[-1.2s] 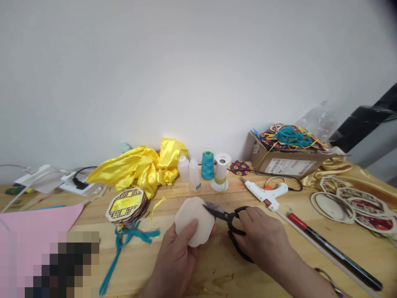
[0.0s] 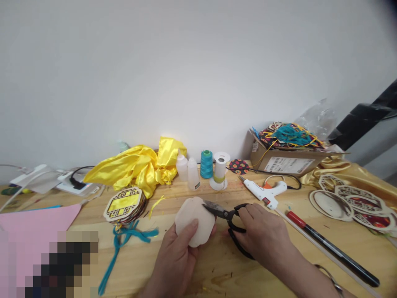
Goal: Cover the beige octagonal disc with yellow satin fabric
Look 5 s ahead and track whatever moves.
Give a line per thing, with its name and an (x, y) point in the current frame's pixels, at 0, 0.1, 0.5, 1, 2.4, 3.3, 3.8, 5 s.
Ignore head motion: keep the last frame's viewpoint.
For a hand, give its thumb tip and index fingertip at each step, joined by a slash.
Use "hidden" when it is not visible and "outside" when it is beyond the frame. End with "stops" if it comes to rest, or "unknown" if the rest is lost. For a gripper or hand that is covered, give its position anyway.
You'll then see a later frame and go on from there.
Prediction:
beige octagonal disc: (195, 221) (195, 221) (195, 221) (196, 221) (197, 221) (206, 235) (209, 281) (208, 280)
black scissors: (228, 216) (228, 216) (228, 218) (229, 217) (233, 221) (334, 216) (309, 207) (309, 210)
left hand: (201, 219)/(194, 199) (199, 218)/(194, 199) (200, 217)/(197, 201) (199, 215)/(197, 199) (199, 216)/(197, 199) (202, 226)/(203, 205) (202, 261)/(206, 243) (182, 266)/(186, 231)
right hand: (232, 221)/(240, 221) (232, 220)/(241, 222) (233, 222)/(242, 225) (228, 228)/(240, 226) (227, 228)/(241, 236) (344, 230)/(352, 234) (329, 219)/(324, 216) outside/(204, 260)

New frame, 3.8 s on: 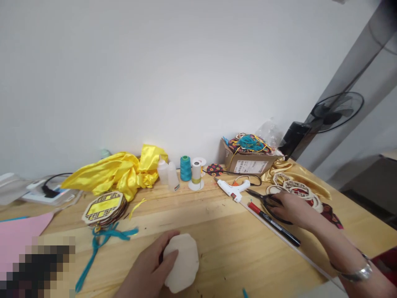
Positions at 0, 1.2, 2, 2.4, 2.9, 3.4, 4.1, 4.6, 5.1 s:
beige octagonal disc: (181, 262) (179, 262) (239, 222) (209, 222) (190, 229) (187, 230) (206, 205) (207, 204) (203, 203)
yellow satin fabric: (121, 172) (121, 172) (121, 172) (121, 172) (121, 172) (121, 172) (113, 171) (129, 162) hidden
left hand: (176, 247)/(181, 234) (158, 254)/(164, 227) (207, 219)/(216, 214) (203, 262)/(206, 280) (192, 256)/(184, 210) (169, 227)/(175, 208) (143, 163)/(145, 164) (123, 131)/(124, 137) unknown
right hand: (275, 206)/(274, 205) (186, 289)/(178, 247) (244, 241)/(243, 206) (214, 237)/(214, 205) (197, 252)/(190, 206) (194, 255)/(186, 216) (210, 216)/(206, 195) (207, 211)/(206, 193) (202, 219)/(195, 208)

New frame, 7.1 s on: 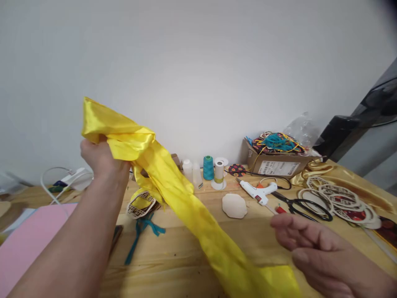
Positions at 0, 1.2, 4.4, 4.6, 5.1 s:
yellow satin fabric: hidden (184, 201) (190, 169) (192, 183) (189, 195)
right hand: (286, 246)/(270, 224) (269, 234)/(270, 243) (284, 254)/(262, 227) (258, 246)/(241, 223) (251, 259)/(230, 222)

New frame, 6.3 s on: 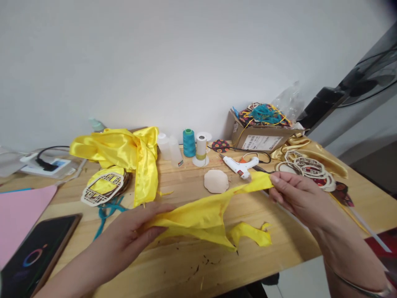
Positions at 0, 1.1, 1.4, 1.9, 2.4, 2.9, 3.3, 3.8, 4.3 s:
beige octagonal disc: (216, 181) (216, 181) (216, 181) (216, 181) (211, 179) (207, 189) (210, 214) (206, 210) (206, 210)
yellow satin fabric: (146, 190) (149, 187) (145, 182) (143, 204) (145, 204) (145, 204) (145, 204) (145, 203) (145, 199)
left hand: (161, 228)/(175, 210) (175, 245)/(178, 234) (161, 211)/(173, 190) (174, 247)/(168, 256) (211, 244)/(218, 218) (214, 241)/(211, 205) (189, 244)/(182, 212) (191, 234)/(197, 207) (194, 236)/(196, 208)
right hand: (269, 176)/(275, 193) (260, 245)/(262, 259) (235, 188)/(233, 190) (222, 233)/(215, 217) (208, 190)/(214, 174) (209, 199)/(209, 171) (212, 227)/(210, 201) (240, 219)/(236, 212) (243, 229)/(235, 224)

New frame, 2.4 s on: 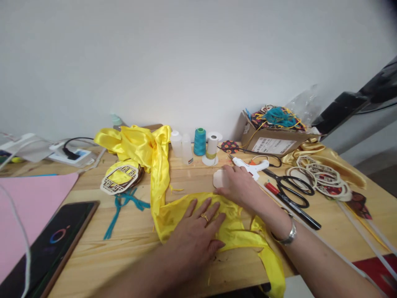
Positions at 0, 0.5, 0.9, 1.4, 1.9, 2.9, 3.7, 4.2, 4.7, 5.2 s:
beige octagonal disc: (220, 178) (222, 185) (219, 212) (214, 209) stops
black marker pen: (294, 207) (294, 207) (294, 207) (294, 207) (294, 207) (289, 202) (239, 214) (233, 212) (280, 199) (276, 193)
red marker cap: (272, 189) (272, 189) (272, 189) (272, 189) (272, 189) (272, 189) (220, 218) (211, 219) (172, 168) (193, 179)
left hand: (219, 241)/(226, 217) (221, 238)/(219, 204) (196, 239)/(190, 208) (200, 229)/(206, 204) (202, 232)/(204, 205) (203, 227)/(215, 219) (216, 226)/(214, 198) (215, 215)/(215, 212) (175, 167)/(175, 168) (205, 222)/(214, 215)
right hand: (216, 188)/(223, 173) (222, 195)/(222, 169) (220, 225)/(219, 200) (249, 219)/(245, 212) (251, 230)/(243, 223) (290, 193)/(290, 198) (246, 219)/(238, 220) (234, 221)/(225, 220) (280, 200)/(273, 172) (273, 187)/(258, 176)

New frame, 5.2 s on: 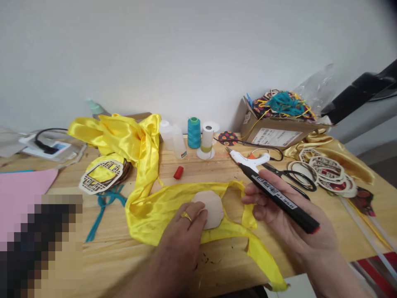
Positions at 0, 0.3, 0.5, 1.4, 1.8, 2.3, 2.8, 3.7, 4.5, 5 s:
black marker pen: (280, 199) (256, 180) (239, 180) (230, 176) (233, 178) (215, 177) (213, 176) (213, 174) (224, 175) (231, 179)
left hand: (198, 223)/(208, 215) (209, 226)/(214, 216) (209, 226)/(214, 219) (210, 225)/(213, 216) (209, 226)/(212, 217) stops
right hand: (275, 189)/(258, 175) (255, 180)/(240, 174) (232, 178)/(223, 173) (232, 178)/(226, 173) (222, 179)/(221, 176) (205, 183)/(208, 186) (204, 181)/(208, 183) (205, 182)/(208, 183) (215, 181)/(218, 183) (221, 185)/(224, 188)

